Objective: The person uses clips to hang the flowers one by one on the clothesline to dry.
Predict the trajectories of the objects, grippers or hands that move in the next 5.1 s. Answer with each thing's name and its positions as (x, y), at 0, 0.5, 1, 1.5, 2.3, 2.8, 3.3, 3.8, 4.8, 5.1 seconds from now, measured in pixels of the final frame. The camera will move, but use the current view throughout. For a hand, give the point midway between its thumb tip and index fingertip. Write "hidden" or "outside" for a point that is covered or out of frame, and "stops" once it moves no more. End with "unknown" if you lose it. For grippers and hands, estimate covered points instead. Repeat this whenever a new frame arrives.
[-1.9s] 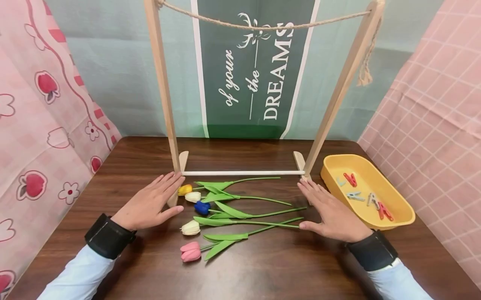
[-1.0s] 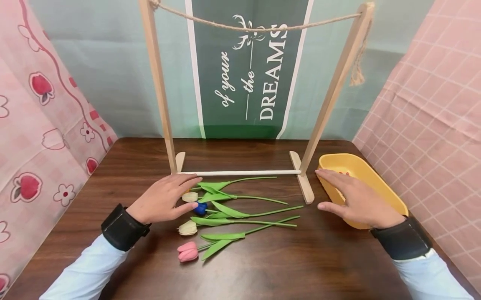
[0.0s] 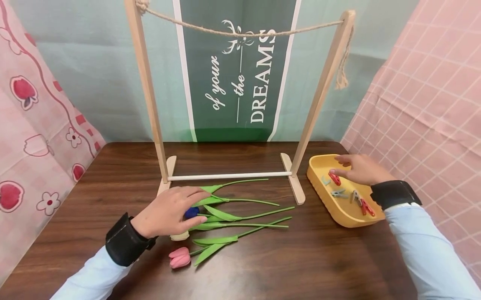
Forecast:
red clothespin: (335, 178) (335, 178) (335, 178) (336, 177) (345, 164) (354, 152) (341, 158) (330, 168) (332, 173) (330, 174)
left hand: (212, 210) (216, 210) (213, 208) (208, 204) (186, 197) (176, 190) (183, 184) (200, 180) (235, 191) (234, 189)
right hand: (340, 166) (342, 173) (338, 177) (339, 177) (348, 164) (353, 153) (343, 158) (332, 169) (328, 174) (326, 176)

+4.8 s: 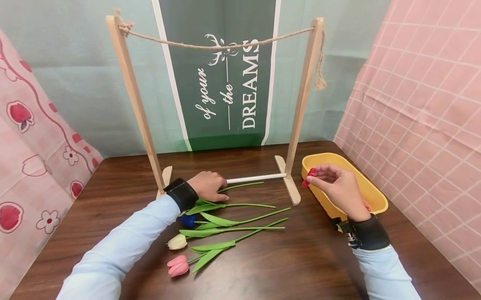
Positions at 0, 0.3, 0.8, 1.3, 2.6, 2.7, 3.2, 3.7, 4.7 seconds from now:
yellow-orange tulip: (222, 190) (222, 190) (223, 190) (219, 182) (194, 134) (190, 130) (163, 119) (156, 114) (155, 107)
red clothespin: (309, 178) (308, 179) (306, 181) (307, 179) (301, 169) (299, 165) (287, 141) (266, 108) (191, 18)
left hand: (228, 197) (228, 196) (226, 190) (228, 185) (208, 140) (204, 137) (183, 123) (177, 117) (176, 112)
right hand: (316, 177) (314, 178) (313, 179) (314, 177) (308, 167) (308, 164) (296, 140) (275, 104) (197, 4)

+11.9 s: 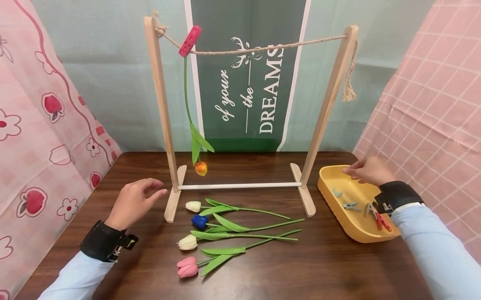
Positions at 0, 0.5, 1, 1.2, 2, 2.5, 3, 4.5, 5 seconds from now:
light blue clothespin: (337, 193) (337, 193) (337, 193) (337, 193) (339, 194) (340, 194) (350, 180) (339, 164) (326, 171)
left hand: (165, 190) (164, 193) (165, 196) (164, 196) (165, 197) (163, 197) (161, 195) (180, 190) (206, 191)
right hand: (353, 173) (350, 186) (343, 188) (342, 190) unknown

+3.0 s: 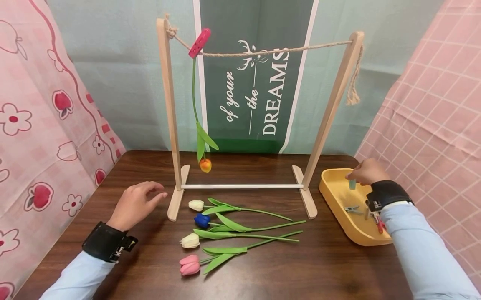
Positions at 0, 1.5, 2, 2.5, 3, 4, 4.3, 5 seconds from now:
white tulip: (236, 208) (236, 208) (236, 208) (236, 208) (236, 208) (239, 207) (240, 207) (241, 191)
light blue clothespin: (352, 182) (342, 167) (329, 173) (329, 172) stops
left hand: (166, 193) (184, 188) (210, 190) (241, 193) (250, 205) (242, 208) (242, 206) (238, 192)
right hand: (356, 180) (354, 164) (341, 171) (340, 171) (338, 171) stops

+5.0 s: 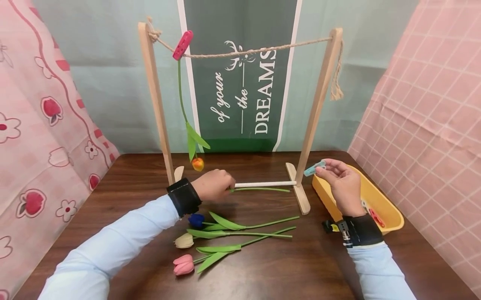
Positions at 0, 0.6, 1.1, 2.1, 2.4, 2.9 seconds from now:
white tulip: (233, 190) (223, 171) (220, 155) (214, 132) (211, 127) (210, 125)
light blue clothespin: (314, 168) (308, 155) (297, 139) (255, 96) (242, 79) (225, 48)
left hand: (230, 191) (226, 174) (224, 161) (218, 139) (215, 136) (214, 132)
right hand: (325, 166) (320, 152) (308, 135) (266, 90) (251, 70) (232, 37)

